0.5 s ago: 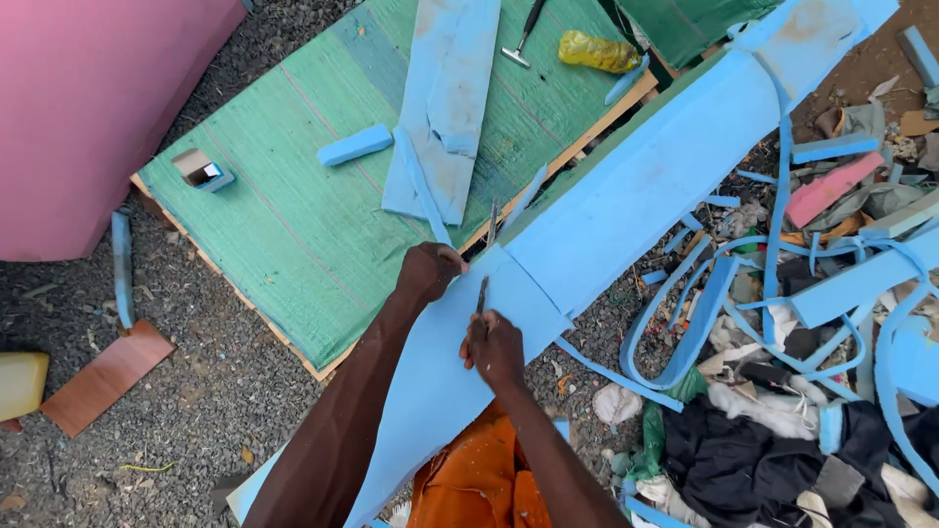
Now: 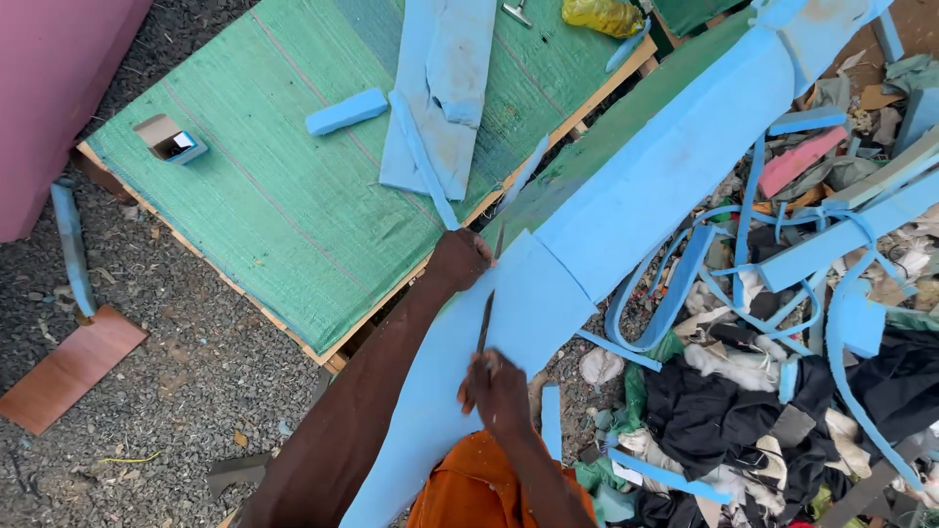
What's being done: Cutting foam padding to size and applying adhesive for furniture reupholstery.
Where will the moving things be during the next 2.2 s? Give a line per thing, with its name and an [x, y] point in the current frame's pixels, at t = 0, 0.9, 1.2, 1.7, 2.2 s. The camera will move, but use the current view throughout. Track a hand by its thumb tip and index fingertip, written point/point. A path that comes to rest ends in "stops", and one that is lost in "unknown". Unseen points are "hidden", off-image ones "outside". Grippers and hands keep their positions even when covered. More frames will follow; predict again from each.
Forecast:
long-bladed knife: [483, 334] [433, 407] [448, 391] [414, 436] [383, 460]
thin blue foam strip: [503, 255] [471, 258] [486, 275] [469, 277] [433, 276]
left hand: [491, 258]/[490, 262] [459, 261]/[455, 267] [446, 310]/[431, 306] [422, 318]/[426, 318] [403, 312]/[407, 311]
right hand: [477, 356]/[466, 378] [417, 445]/[414, 469] [445, 413]/[439, 434] [405, 473]/[394, 490] [374, 494]/[365, 512]

